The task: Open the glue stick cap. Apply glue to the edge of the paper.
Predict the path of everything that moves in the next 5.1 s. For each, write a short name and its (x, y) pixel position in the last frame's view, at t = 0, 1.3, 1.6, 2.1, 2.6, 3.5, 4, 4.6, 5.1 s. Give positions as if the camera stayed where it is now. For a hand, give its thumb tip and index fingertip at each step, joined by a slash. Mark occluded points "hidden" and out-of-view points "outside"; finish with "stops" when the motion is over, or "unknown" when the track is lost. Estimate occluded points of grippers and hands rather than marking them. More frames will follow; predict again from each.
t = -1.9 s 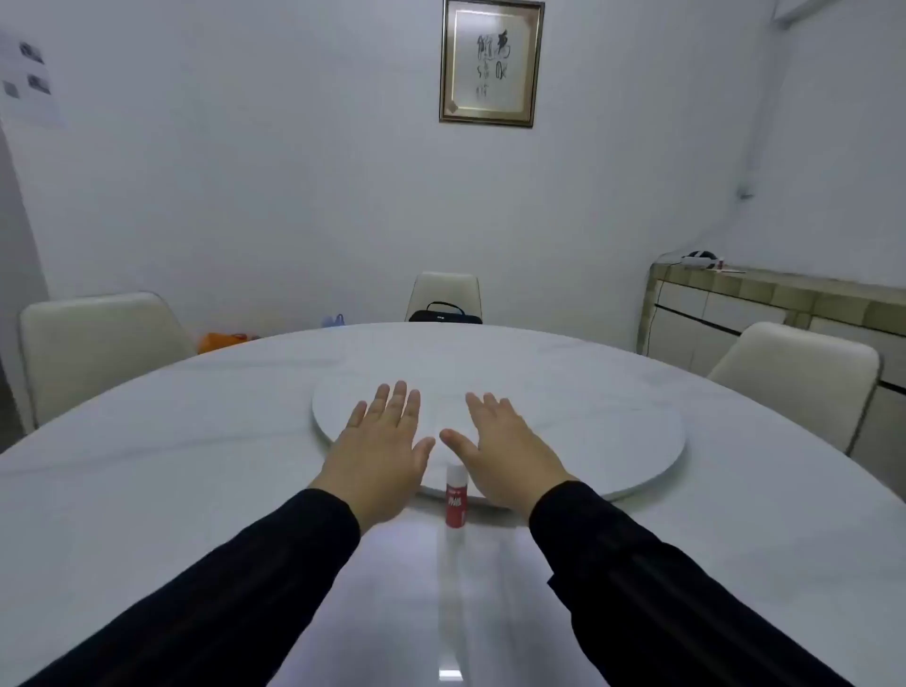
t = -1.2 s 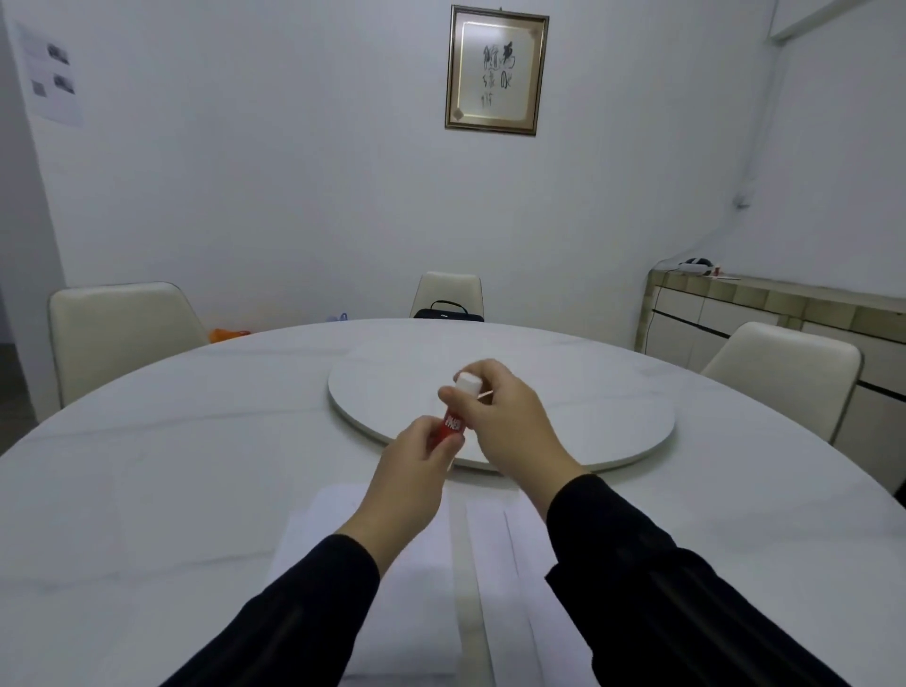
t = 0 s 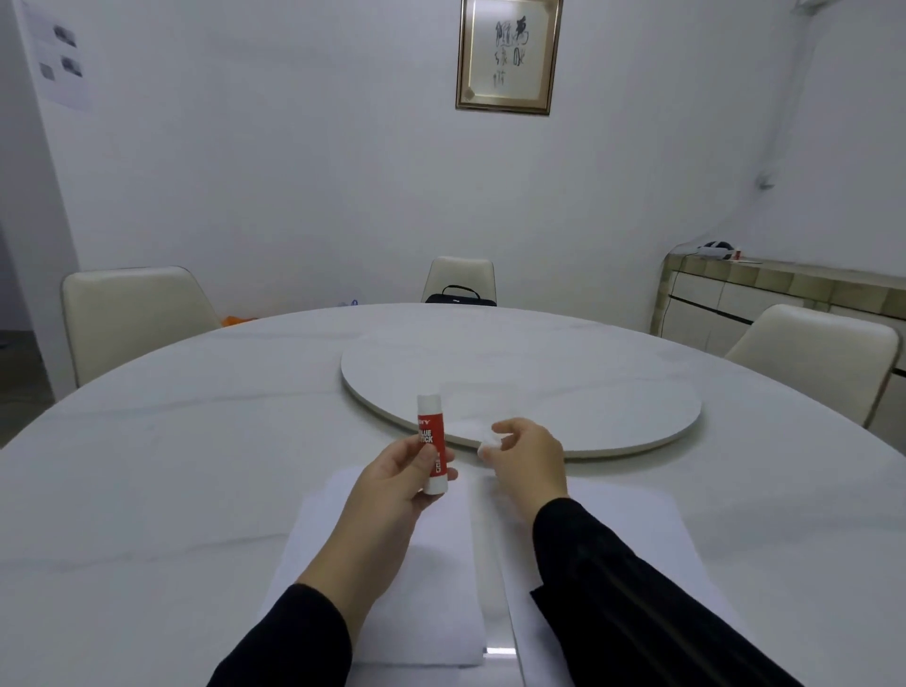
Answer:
red glue stick: (432, 445) (487, 413) (482, 410) (497, 411) (515, 422) (505, 438) (594, 454) (662, 454) (645, 456)
white glue stick cap: (490, 443) hidden hidden hidden hidden hidden (488, 467) stops
white paper sheet: (408, 574) (408, 574) (408, 574) (408, 574) (408, 574) (408, 574) (393, 563) (402, 545) (457, 571)
left hand: (431, 447)/(446, 440) (499, 413)/(488, 397) (495, 406)/(487, 393) (513, 410)/(504, 396) (526, 420)/(520, 407) (520, 441)/(518, 428) (374, 560)/(313, 529) (349, 448)/(378, 450) (429, 490)/(462, 461)
right hand: (488, 441)/(493, 427) (509, 454)/(462, 471) (492, 471)/(473, 469) (497, 475)/(488, 474) (506, 474)/(482, 471) (523, 444)/(468, 458) (602, 464)/(598, 481) (675, 462)/(669, 476) (650, 439)/(638, 444)

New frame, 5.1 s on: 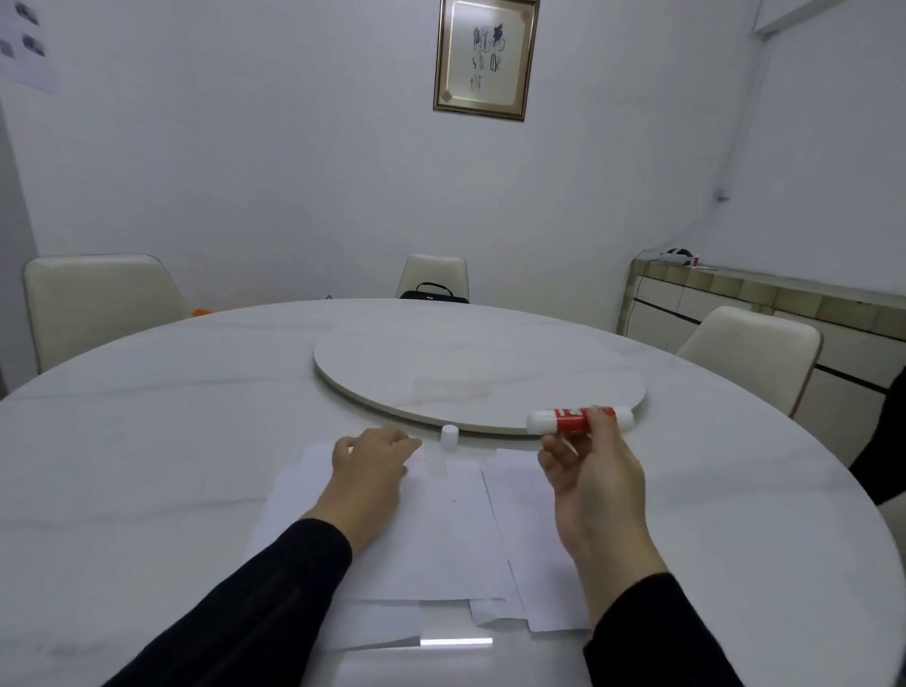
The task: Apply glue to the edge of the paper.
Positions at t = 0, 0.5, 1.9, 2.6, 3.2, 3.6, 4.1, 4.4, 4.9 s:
red glue stick: (579, 421) (483, 453) (561, 483) (435, 445) (451, 527) (491, 564) (546, 495) (535, 465) (441, 453)
white paper sheet: (418, 527) (420, 556) (401, 556) (382, 577) (379, 579) (376, 576) (366, 523) (380, 526) (408, 535)
white paper sheet: (422, 568) (422, 568) (363, 456) (354, 451) (354, 451) (354, 451) (380, 455) stops
left hand: (395, 458)/(426, 433) (456, 516)/(466, 472) (396, 581)/(410, 497) (414, 534)/(416, 475) (417, 534)/(417, 473) (413, 536)/(417, 476) (400, 562)/(424, 504) (424, 539)/(434, 487) (422, 542)/(425, 480)
right hand: (583, 406)/(572, 410) (475, 445)/(485, 453) (556, 471)/(553, 473) (430, 437)/(437, 433) (441, 526)/(455, 520) (484, 561)/(479, 542) (550, 482)/(552, 482) (532, 459)/(536, 455) (437, 453)/(443, 449)

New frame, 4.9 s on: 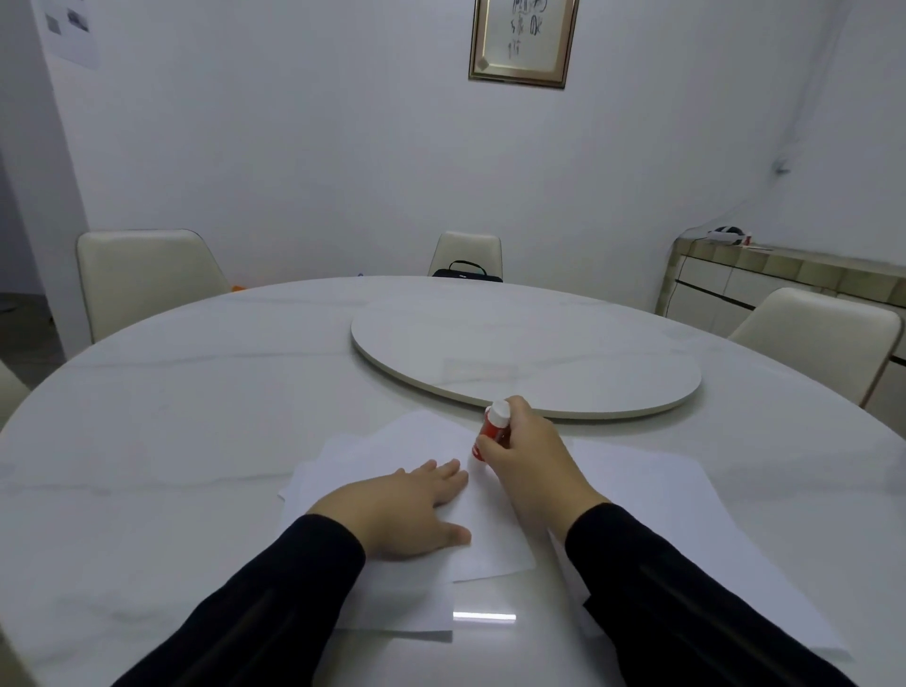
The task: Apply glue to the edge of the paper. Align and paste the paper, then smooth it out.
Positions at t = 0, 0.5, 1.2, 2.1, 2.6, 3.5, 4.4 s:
red glue stick: (490, 435) (541, 523) (608, 459) (458, 446) (515, 575) (530, 386) (515, 403)
white paper sheet: (453, 517) (436, 517) (413, 568) (401, 580) (406, 579) (424, 530) (453, 535)
white paper sheet: (672, 524) (672, 524) (672, 524) (672, 524) (672, 524) (672, 524) (726, 576)
white paper sheet: (422, 428) (422, 428) (476, 465) (457, 454) stops
left hand: (471, 527)/(471, 462) (470, 530)/(470, 465) (410, 573)/(437, 481) (448, 539)/(439, 452) (444, 539)/(436, 457) (408, 476)/(375, 478) (456, 516)/(402, 481)
right hand: (486, 435)/(492, 431) (525, 524)/(524, 510) (600, 452)/(607, 450) (452, 442)/(458, 435) (498, 566)/(503, 555) (526, 385)/(538, 368) (655, 533)/(640, 460)

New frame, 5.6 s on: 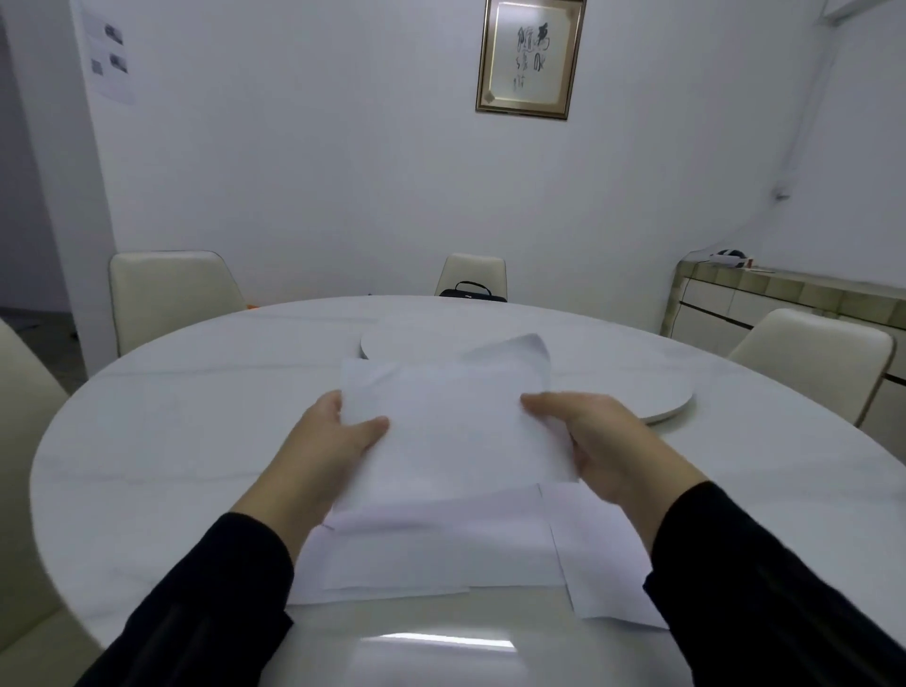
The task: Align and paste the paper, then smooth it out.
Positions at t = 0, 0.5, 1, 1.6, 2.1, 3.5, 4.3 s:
white paper sheet: (453, 429) (452, 484) (463, 493) (427, 493) (438, 518) (441, 526) (452, 524)
left hand: (387, 417)/(379, 400) (388, 468)/(374, 475) (398, 479)/(361, 482) (355, 463)/(346, 465) (366, 495)/(349, 488) (371, 514)/(355, 458) (376, 511)/(400, 424)
right hand: (517, 410)/(515, 414) (532, 474)/(562, 484) (549, 477)/(589, 490) (512, 497)/(532, 509) (522, 511)/(545, 518) (522, 532)/(540, 472) (524, 529)/(518, 457)

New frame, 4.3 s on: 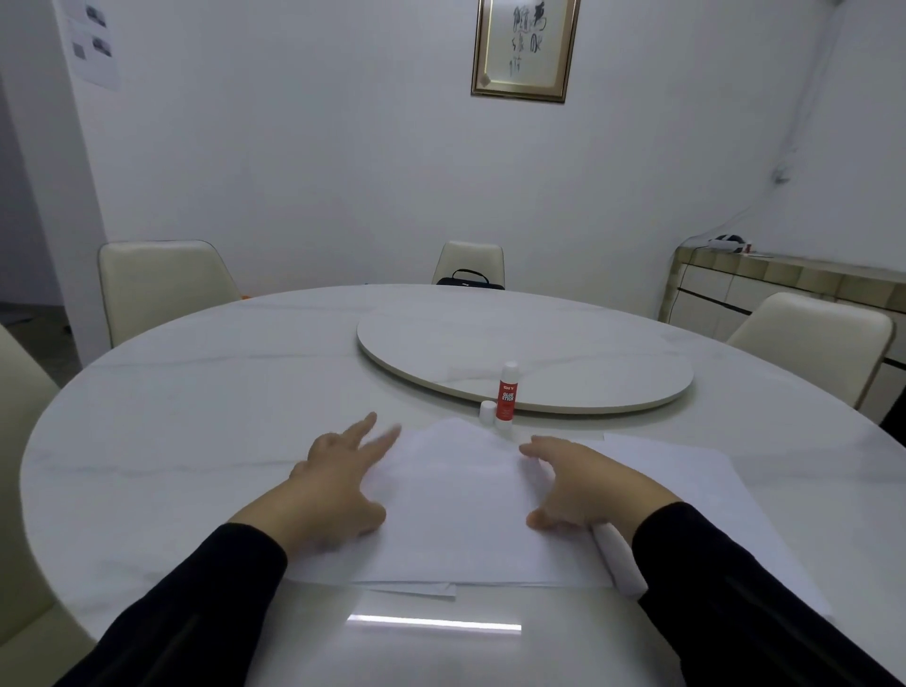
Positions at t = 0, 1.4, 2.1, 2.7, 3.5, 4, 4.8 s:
white paper sheet: (450, 568) (450, 568) (450, 568) (522, 583) (510, 569) (508, 577) (513, 584)
white paper sheet: (456, 513) (462, 509) (428, 484) (442, 500) (445, 494) (444, 495) (455, 501)
left hand: (376, 500)/(400, 413) (388, 459)/(372, 419) (352, 420)/(350, 421) (380, 428)/(370, 433) (382, 432)/(366, 424) (373, 431)/(364, 428) (378, 435)/(365, 433)
right hand: (526, 516)/(519, 444) (530, 433)/(524, 428) (534, 454)/(525, 453) (530, 437)/(525, 434) (534, 434)/(539, 414) (525, 449)/(534, 424) (542, 439)/(543, 434)

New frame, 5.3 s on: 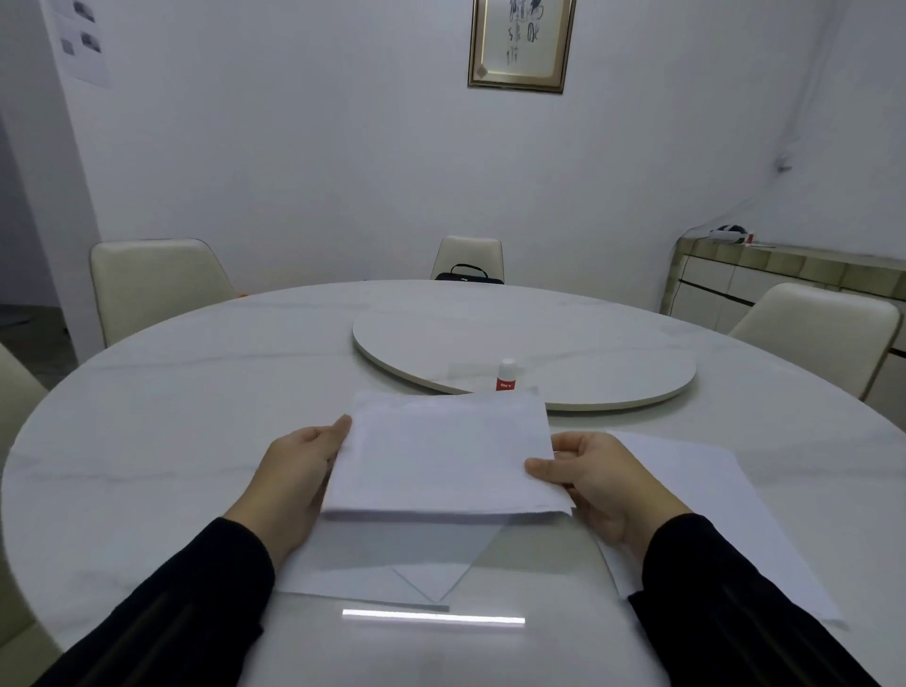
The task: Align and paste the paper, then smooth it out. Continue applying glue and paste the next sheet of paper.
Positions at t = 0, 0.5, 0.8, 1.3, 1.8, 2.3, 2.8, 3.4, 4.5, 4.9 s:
red glue stick: (505, 380) (505, 380) (505, 380) (505, 380) (505, 380) (505, 380) (505, 380) (505, 380) (532, 381) (525, 412)
white paper sheet: (446, 459) (466, 505) (465, 511) (465, 509) (469, 511) (560, 452) (655, 405) (582, 395) (549, 378) (549, 378)
white paper sheet: (446, 453) (466, 501) (465, 509) (465, 506) (469, 508) (560, 449) (655, 403) (582, 393) (549, 375) (549, 375)
white paper sheet: (439, 552) (439, 552) (439, 552) (439, 552) (439, 552) (439, 552) (441, 479) (450, 468) (446, 500) (449, 503)
white paper sheet: (347, 567) (347, 567) (347, 567) (347, 567) (347, 567) (347, 567) (347, 567) (347, 567) (298, 494) (310, 499)
left hand: (354, 423)/(358, 438) (411, 476)/(402, 408) (470, 563)/(471, 458) (411, 567)/(433, 459) (409, 573)/(432, 462) (395, 422)/(398, 406) (413, 442)/(414, 445) (417, 482)/(417, 436) (465, 452)/(466, 417) (485, 481)/(486, 440)
right hand: (525, 471)/(520, 459) (525, 488)/(550, 410) (471, 558)/(460, 443) (562, 573)/(507, 452) (503, 501)/(516, 456) (613, 420)/(603, 398) (710, 364)/(701, 352) (568, 374)/(582, 366) (521, 386)/(532, 374) (513, 424)/(523, 418)

